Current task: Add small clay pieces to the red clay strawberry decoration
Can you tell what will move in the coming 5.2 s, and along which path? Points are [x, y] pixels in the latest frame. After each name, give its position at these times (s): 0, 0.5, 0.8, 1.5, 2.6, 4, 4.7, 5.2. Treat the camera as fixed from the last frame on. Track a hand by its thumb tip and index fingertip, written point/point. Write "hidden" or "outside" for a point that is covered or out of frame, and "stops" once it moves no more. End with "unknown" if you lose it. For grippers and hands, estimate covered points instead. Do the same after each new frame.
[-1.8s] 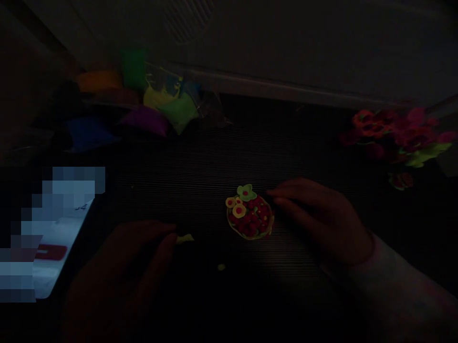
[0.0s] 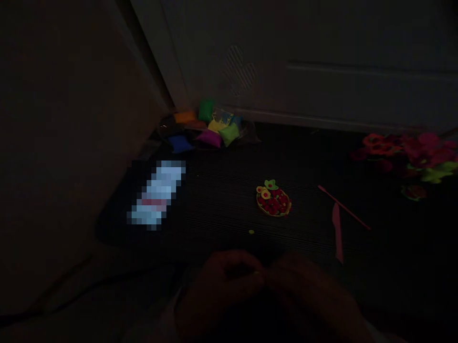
tapered yellow clay piece: [258, 272] [240, 258] [230, 219] [228, 215] stops
left hand: [264, 278]/[264, 282] [244, 257]/[241, 262] [229, 224]/[229, 217] [275, 269]/[278, 279] [266, 265]/[265, 271] [264, 253]/[255, 258] [262, 254]/[253, 261] [260, 256]/[252, 261]
right hand: [274, 295]/[258, 283] [302, 287]/[294, 290] [304, 261]/[300, 259] [293, 274]/[277, 268] [278, 271]/[265, 266] [300, 263]/[304, 274] [299, 258]/[293, 270] [291, 245]/[285, 248]

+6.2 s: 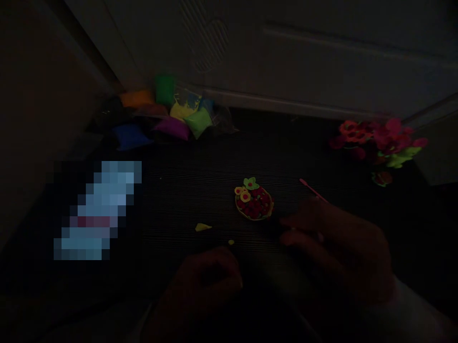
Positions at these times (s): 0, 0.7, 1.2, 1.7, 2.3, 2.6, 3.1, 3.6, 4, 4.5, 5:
right hand: [283, 236]/[280, 231] [255, 220]/[246, 215] [261, 234]/[249, 230] [280, 316]/[262, 311] [311, 201]/[304, 206] [297, 203]/[285, 200] [280, 206]/[279, 206] [255, 204]/[252, 195] [257, 205]/[250, 195] [272, 238]/[259, 225] [292, 281]/[268, 273]

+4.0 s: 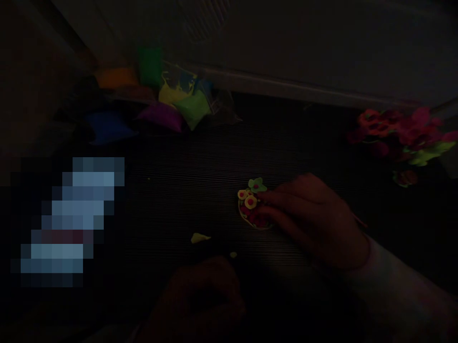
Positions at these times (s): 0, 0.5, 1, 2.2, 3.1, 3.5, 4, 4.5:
left hand: [246, 307]/[241, 319] [251, 307]/[254, 317] [252, 295]/[269, 301] [185, 242]/[186, 230] [187, 243]/[189, 231] [186, 247]/[190, 234] [184, 250]/[191, 237] [188, 249]/[196, 238]
right hand: [266, 214]/[257, 201] [290, 266]/[271, 247] outside/[287, 319] [305, 215]/[306, 218] [301, 217]/[286, 213] [280, 223]/[267, 223] [270, 227]/[257, 222] [275, 235]/[256, 225]

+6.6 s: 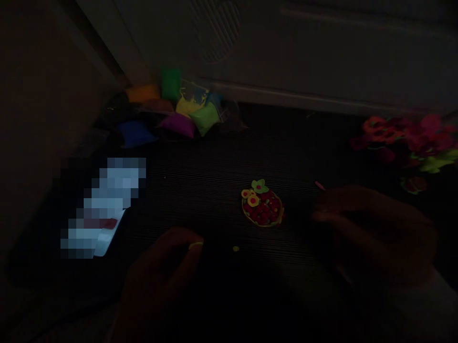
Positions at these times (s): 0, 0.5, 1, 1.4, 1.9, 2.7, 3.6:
right hand: [315, 211]/[321, 216] [316, 208]/[316, 216] [309, 214]/[307, 216] [308, 216]/[297, 212] [291, 214]/[283, 209] [287, 215]/[279, 215] [295, 221]/[281, 215]

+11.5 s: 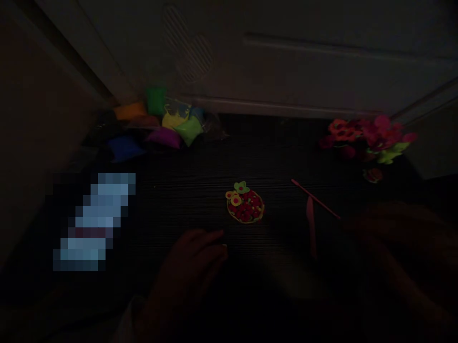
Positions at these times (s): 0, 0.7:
left hand: [219, 258]/[228, 252] [252, 311]/[243, 309]
right hand: [361, 246]/[341, 240] outside

